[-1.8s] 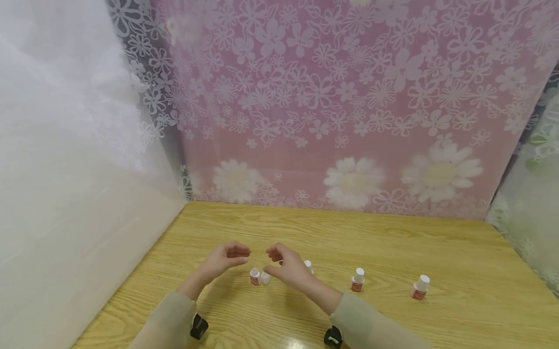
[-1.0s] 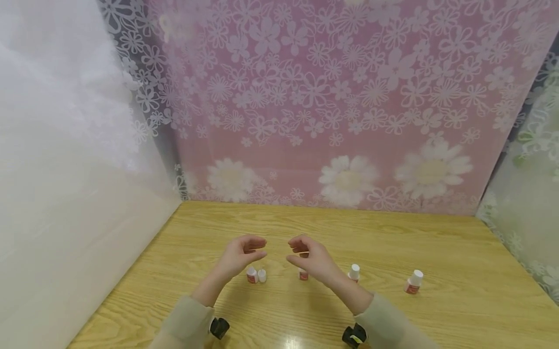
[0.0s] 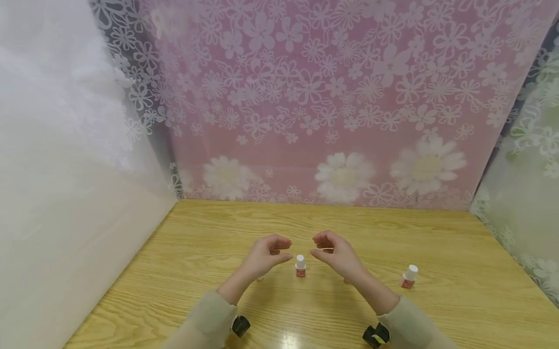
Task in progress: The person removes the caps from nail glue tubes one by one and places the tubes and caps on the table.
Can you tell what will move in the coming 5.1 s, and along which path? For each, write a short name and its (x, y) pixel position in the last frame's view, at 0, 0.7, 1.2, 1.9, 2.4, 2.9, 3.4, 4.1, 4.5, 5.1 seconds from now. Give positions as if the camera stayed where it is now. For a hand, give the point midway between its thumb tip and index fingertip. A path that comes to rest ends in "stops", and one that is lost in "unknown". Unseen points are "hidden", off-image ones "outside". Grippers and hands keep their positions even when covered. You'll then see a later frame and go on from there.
left hand: (298, 248) (304, 250) (301, 253) (300, 256) (300, 261) (306, 263) (307, 267) (309, 270) stops
right hand: (316, 245) (314, 249) (310, 250) (306, 249) (304, 252) (302, 256) (301, 259) stops

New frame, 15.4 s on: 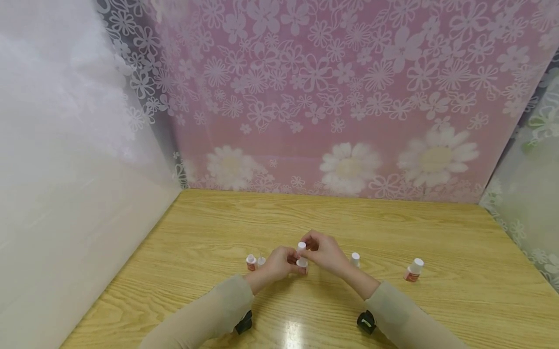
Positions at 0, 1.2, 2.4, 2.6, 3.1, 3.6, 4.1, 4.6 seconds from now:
white nail glue cap with brush: (301, 247) (304, 241) (310, 236) (312, 233) (319, 226) (318, 225) (321, 224) (315, 232)
right hand: (305, 248) (308, 241) (313, 236) (316, 232) (324, 220) (326, 226) (329, 229) (319, 235)

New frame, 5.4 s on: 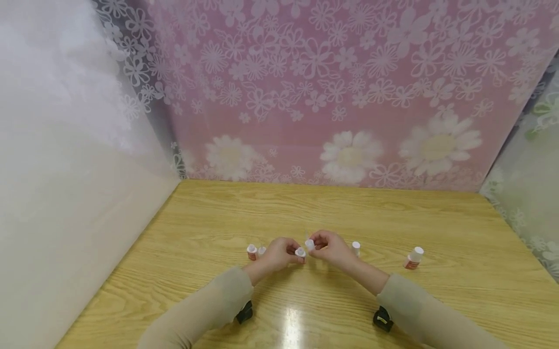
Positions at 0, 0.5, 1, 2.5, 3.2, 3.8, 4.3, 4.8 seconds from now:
white nail glue cap with brush: (310, 245) (311, 251) (311, 255) stops
left hand: (309, 257) (309, 257) (309, 256) (310, 252) (308, 233) (324, 226) (344, 224) (362, 227)
right hand: (314, 247) (316, 253) (316, 256) (313, 254) (319, 236) (339, 233) (357, 234) (368, 235)

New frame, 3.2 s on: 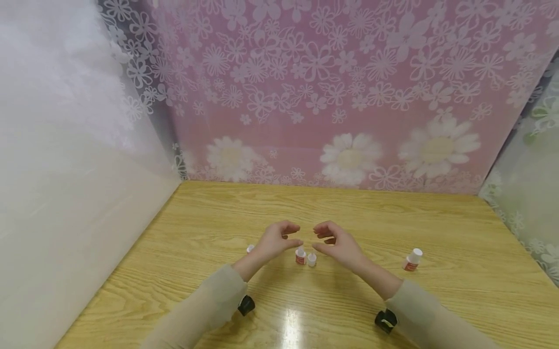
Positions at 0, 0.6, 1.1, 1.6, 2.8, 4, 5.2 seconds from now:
left hand: (307, 234) (324, 227) (343, 225) (361, 228) (362, 244) (360, 259) (362, 262)
right hand: (318, 236) (339, 234) (356, 235) (367, 236) (368, 238) (357, 250) (356, 255)

